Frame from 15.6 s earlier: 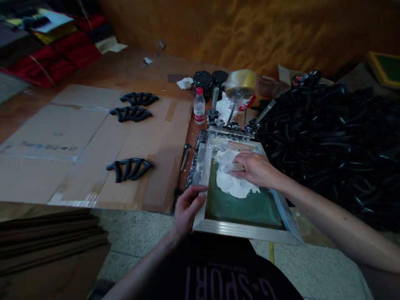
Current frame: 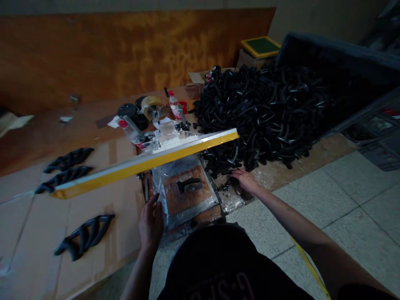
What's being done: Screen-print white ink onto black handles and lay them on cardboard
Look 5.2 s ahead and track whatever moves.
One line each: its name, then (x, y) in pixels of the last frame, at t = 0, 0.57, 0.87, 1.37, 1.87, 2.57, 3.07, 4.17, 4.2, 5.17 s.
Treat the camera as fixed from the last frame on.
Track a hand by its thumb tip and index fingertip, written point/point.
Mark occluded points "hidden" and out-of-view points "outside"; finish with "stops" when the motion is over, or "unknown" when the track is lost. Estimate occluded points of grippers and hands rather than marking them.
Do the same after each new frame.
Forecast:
aluminium screen-printing frame: (164, 152) (164, 152) (164, 152) (164, 152) (184, 184) (187, 186) (187, 185) (191, 182) (191, 182) (184, 155)
small ink squeegee: hidden hidden hidden hidden hidden (187, 162) (177, 180) (188, 195) (189, 196) hidden
left hand: (160, 207)/(158, 197) (159, 212)/(160, 206) (164, 211)/(166, 205) (120, 194)/(126, 184) (151, 205)/(155, 198) (160, 207)/(160, 199) (160, 207)/(159, 199) (167, 207)/(165, 200) (167, 207)/(165, 200) (102, 177)/(130, 168)
right hand: (239, 180)/(231, 178) (236, 183)/(235, 181) (200, 201)/(195, 200) (204, 187)/(201, 185) (198, 148)/(197, 137) (185, 166)/(189, 161) (181, 181)/(181, 179) (194, 191)/(187, 194) (195, 192)/(188, 195) unknown

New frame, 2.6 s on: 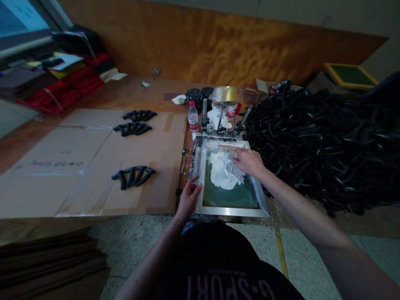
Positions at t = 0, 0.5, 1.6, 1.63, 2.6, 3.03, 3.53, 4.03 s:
aluminium screen-printing frame: (229, 178) (229, 177) (226, 177) (226, 177) (250, 151) (254, 144) stops
small ink squeegee: (234, 157) (221, 168) (223, 187) (223, 188) hidden hidden hidden hidden
left hand: (201, 184)/(198, 177) (201, 184)/(198, 177) (200, 187)/(198, 180) (201, 187)/(198, 180) (192, 140)/(204, 142) (196, 153)/(199, 147) (202, 173)/(204, 169) (228, 182)/(229, 184)
right hand: (232, 160)/(235, 158) (225, 172)/(223, 169) (228, 186)/(222, 185) (229, 187)/(223, 186) unknown

